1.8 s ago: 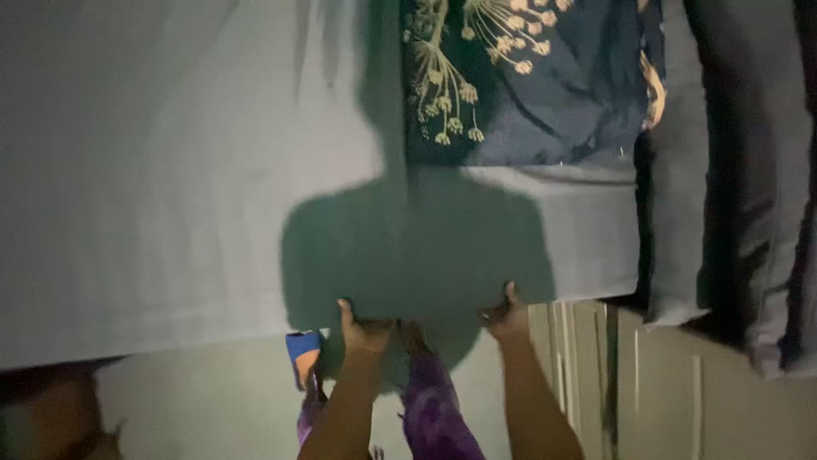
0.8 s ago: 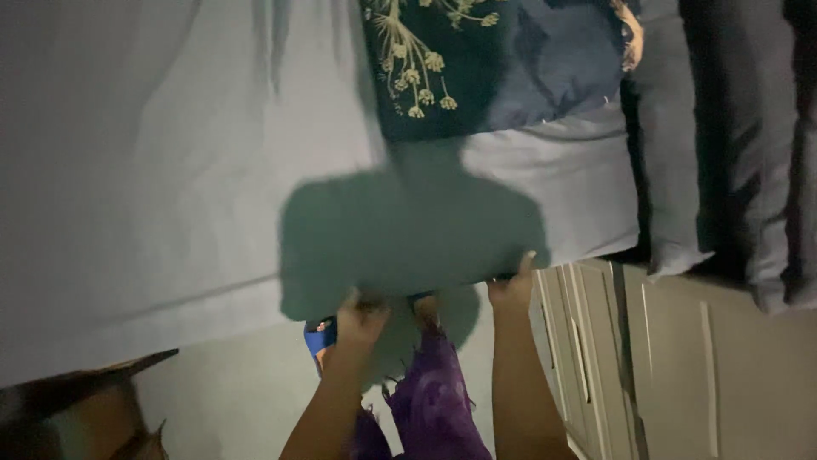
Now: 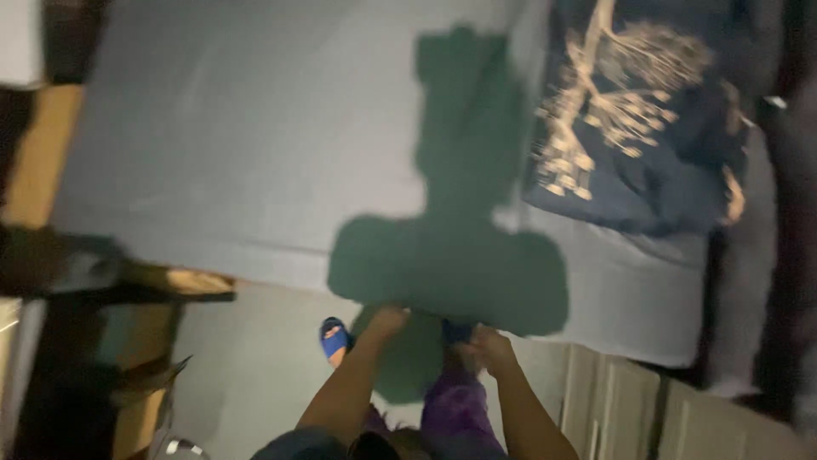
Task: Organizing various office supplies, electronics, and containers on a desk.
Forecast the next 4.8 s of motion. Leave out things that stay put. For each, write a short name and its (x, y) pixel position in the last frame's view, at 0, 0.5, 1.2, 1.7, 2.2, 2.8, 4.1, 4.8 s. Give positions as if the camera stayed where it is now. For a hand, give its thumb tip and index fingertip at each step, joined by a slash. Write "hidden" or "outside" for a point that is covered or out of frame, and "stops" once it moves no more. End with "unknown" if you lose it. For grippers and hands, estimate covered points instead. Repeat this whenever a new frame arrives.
white quilted laptop sleeve: (13, 32) (13, 32) (13, 32) (13, 32) (13, 32) (13, 32) outside outside
left hand: (411, 311)/(402, 309) (285, 268)/(288, 266) (214, 222)/(222, 220) (97, 211)/(113, 205) outside outside outside outside
right hand: (459, 347)/(473, 340) (346, 278)/(349, 280) (251, 212)/(254, 219) (112, 175)/(118, 181) outside outside (24, 48)/(41, 58) outside

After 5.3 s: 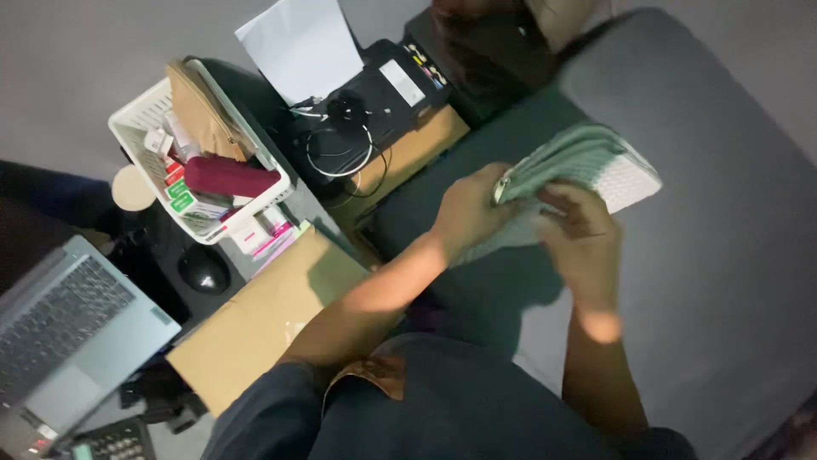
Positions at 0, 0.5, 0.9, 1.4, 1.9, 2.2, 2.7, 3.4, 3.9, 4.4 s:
white quilted laptop sleeve: (562, 185) (529, 290) (529, 304) (507, 282) (578, 260) (593, 257) (585, 256) (582, 236) (593, 235) (560, 245)
left hand: (525, 205)/(519, 169) (532, 322)/(528, 298) (580, 317)/(573, 302) (582, 305)/(582, 283) (610, 308)/(601, 281) (584, 321)/(579, 284) (572, 304)/(572, 285) (604, 286)/(599, 262) (623, 296)/(622, 265) (657, 266)/(661, 222)
right hand: (544, 209)/(553, 183) (540, 328)/(539, 307) (607, 316)/(610, 312) (631, 269)/(632, 267) (669, 254)/(670, 257) (609, 288)/(608, 291) (732, 237)/(730, 238) (654, 246)/(671, 244) (647, 291)/(662, 284) (678, 281)/(688, 264)

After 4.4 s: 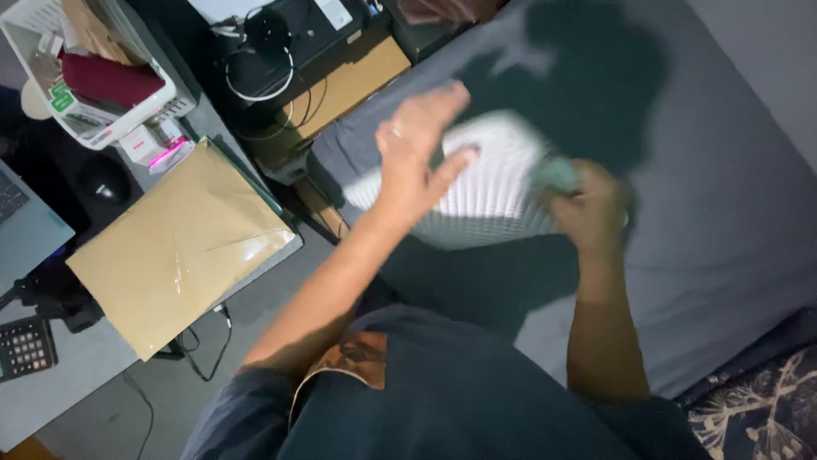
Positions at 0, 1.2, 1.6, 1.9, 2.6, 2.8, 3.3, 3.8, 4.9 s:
white quilted laptop sleeve: (472, 181) (435, 146) stops
brown leather handbag: (447, 9) (447, 9) (447, 9) (447, 9) outside outside outside outside (459, 185)
left hand: (473, 162)/(465, 107) (344, 154)/(348, 157) (362, 109)/(372, 116) (376, 73)/(389, 82) (378, 88)/(388, 99) (379, 100)/(386, 107) (362, 92)/(371, 98) (307, 35)/(316, 51) (376, 153)/(375, 138)
right hand: (528, 196)/(538, 177) (398, 140)/(397, 144) (450, 31)/(451, 33) (479, 8)/(474, 17) outside outside outside outside (532, 209)/(549, 207)

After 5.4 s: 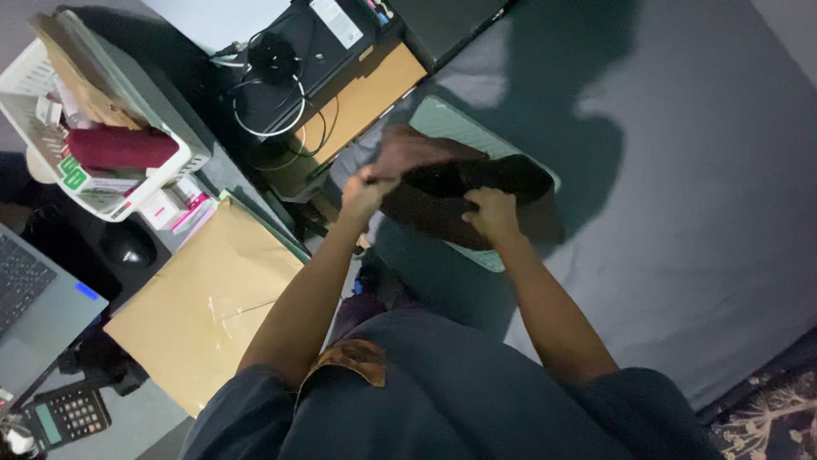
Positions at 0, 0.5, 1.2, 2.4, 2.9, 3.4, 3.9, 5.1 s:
brown leather handbag: (466, 192) (470, 192) (476, 195) (462, 190) (470, 191) (473, 197) (473, 217) (463, 214)
left hand: (400, 185)/(393, 173) (452, 187)/(468, 166) (469, 150)/(474, 143) (464, 148)/(452, 145) (467, 154)/(461, 150) (477, 181)/(473, 176) (461, 200)/(458, 201) (453, 211)/(446, 204)
right hand: (465, 219)/(469, 201) (465, 263)/(465, 252) (468, 277)/(467, 265) (447, 204)/(462, 184) (479, 214)/(500, 219) (480, 246)/(481, 238) (474, 226)/(471, 217) (458, 226)/(460, 218)

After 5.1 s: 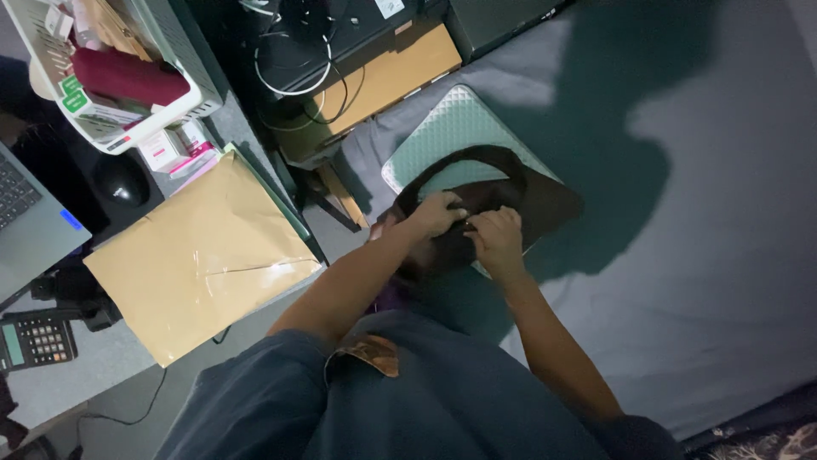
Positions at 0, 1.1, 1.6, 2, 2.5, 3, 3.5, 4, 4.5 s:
brown leather handbag: (475, 220) (476, 223) (476, 226) (477, 227) (475, 222) (477, 220) (474, 220) (488, 175) (465, 188)
left hand: (464, 214)/(458, 204) (462, 226)/(459, 214) (463, 220)/(454, 215) (463, 230)/(461, 220) (462, 223)/(459, 213) (459, 229)/(458, 222) (458, 240)/(455, 225) (406, 182)/(422, 172) (374, 202)/(387, 194)
right hand: (467, 231)/(471, 224) (468, 236)/(471, 208) (475, 239)/(483, 215) (477, 243)/(475, 238) (470, 241)/(473, 230) (469, 238)/(472, 229) (470, 240)/(469, 220) (507, 220)/(523, 201) (519, 242)/(526, 225)

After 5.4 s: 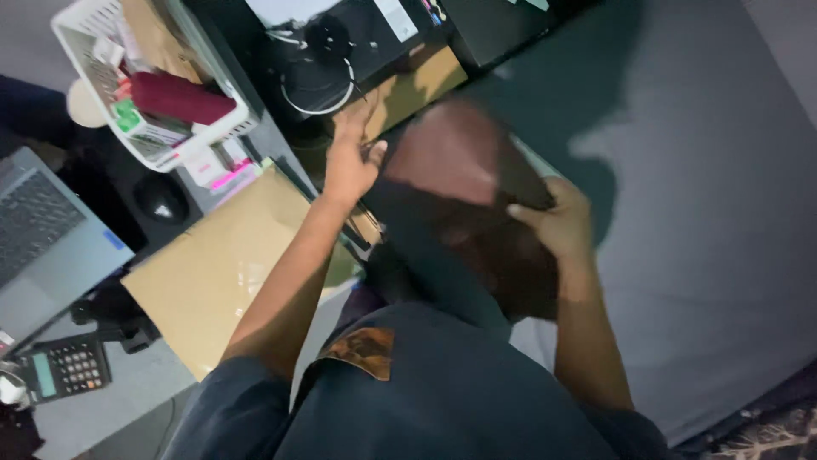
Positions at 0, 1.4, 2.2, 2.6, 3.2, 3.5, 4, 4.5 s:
white quilted laptop sleeve: (534, 161) (534, 161) (534, 161) (483, 170) (485, 141) (553, 28) outside outside
brown leather handbag: (479, 204) outside outside outside stops
left hand: (383, 148)/(371, 101) (405, 165)/(403, 159) (392, 163)/(389, 160) (398, 171)/(397, 167) (412, 181)/(404, 172) (404, 131)/(395, 134) (391, 63)/(390, 69) (394, 134)/(384, 134)
right hand: (511, 209)/(527, 194) outside outside (489, 117)/(502, 107) (513, 155)/(536, 130) (618, 95)/(624, 86) (553, 39)/(562, 11) outside

